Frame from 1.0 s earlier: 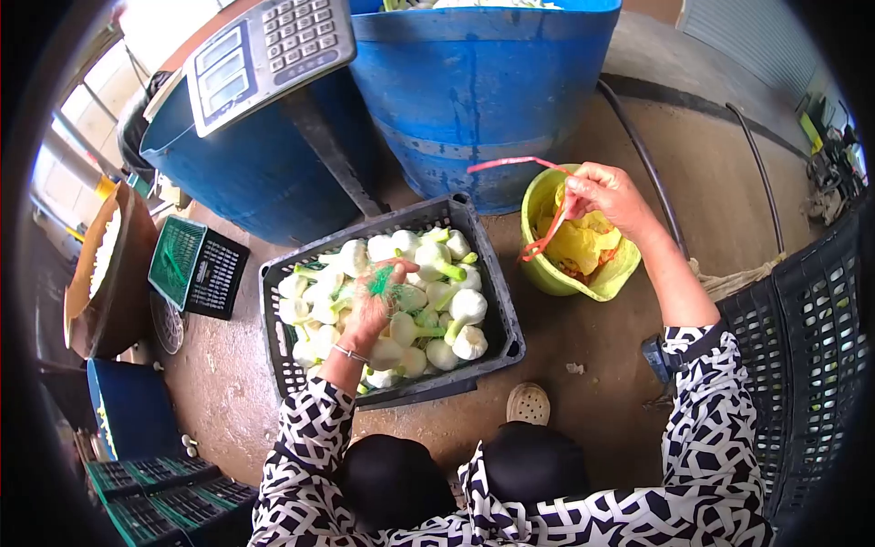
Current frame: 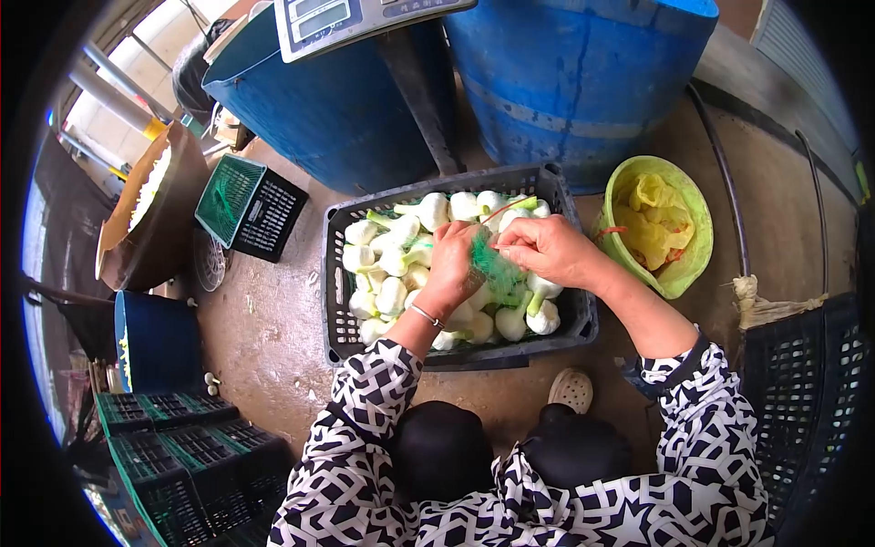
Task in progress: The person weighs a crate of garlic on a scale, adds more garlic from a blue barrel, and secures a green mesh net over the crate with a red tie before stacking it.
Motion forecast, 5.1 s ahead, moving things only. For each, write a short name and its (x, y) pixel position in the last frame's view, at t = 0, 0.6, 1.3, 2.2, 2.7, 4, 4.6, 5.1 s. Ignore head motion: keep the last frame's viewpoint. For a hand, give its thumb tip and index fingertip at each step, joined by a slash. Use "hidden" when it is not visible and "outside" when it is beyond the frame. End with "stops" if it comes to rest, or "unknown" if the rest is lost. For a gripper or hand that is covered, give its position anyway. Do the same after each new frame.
red plastic tie: (500, 219) (496, 282) (437, 256) (461, 165) (518, 208) (391, 318) (376, 264) (524, 204)
green mesh net: (492, 263) (466, 226) (504, 240) (493, 263) (452, 244) hidden hidden (446, 237)
left hand: (492, 256)/(486, 242) (486, 225)/(484, 249) (487, 251)/(483, 250) (487, 258)/(484, 242) (472, 225)/(479, 238) (483, 242)/(484, 241) (503, 256)/(494, 246) (461, 220)/(466, 223)
right hand: (509, 253)/(513, 253) (514, 347)/(519, 344) (484, 388)/(470, 383) (454, 171)/(455, 175) (526, 219)/(522, 225) (429, 308)/(415, 292) (409, 259)/(411, 258) (519, 229)/(520, 248)

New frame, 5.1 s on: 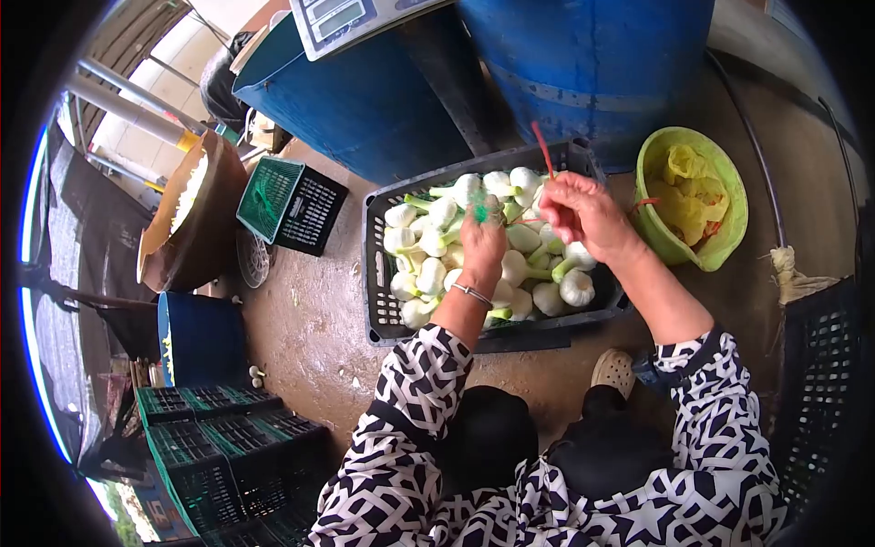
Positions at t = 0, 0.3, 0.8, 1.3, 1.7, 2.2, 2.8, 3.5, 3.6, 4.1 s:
red plastic tie: (550, 171) (503, 250) (442, 276) (419, 264) (544, 193) (513, 186) (509, 230) (522, 221) (527, 225) (547, 211)
green mesh net: (480, 213) (490, 192) (526, 221) (534, 220) (485, 221) (491, 226) (487, 231) (494, 245) (491, 248) (487, 237)
left hand: (493, 196)/(499, 200) (508, 208)/(507, 224) (515, 234)/(513, 227) (527, 231)/(522, 221) (513, 218)/(512, 219) (502, 225)/(508, 226) (507, 227)/(510, 233) (505, 253)/(506, 240) (506, 254)/(506, 241) (505, 252)/(502, 231)
right hand: (546, 196)/(549, 215) (475, 339)/(478, 337) (476, 375)/(459, 375) (435, 254)/(443, 249) (547, 156)/(548, 174) (520, 230)/(520, 177) (514, 242)/(516, 198) (547, 195)/(543, 193) (548, 195)/(549, 196) (600, 168)/(603, 167)

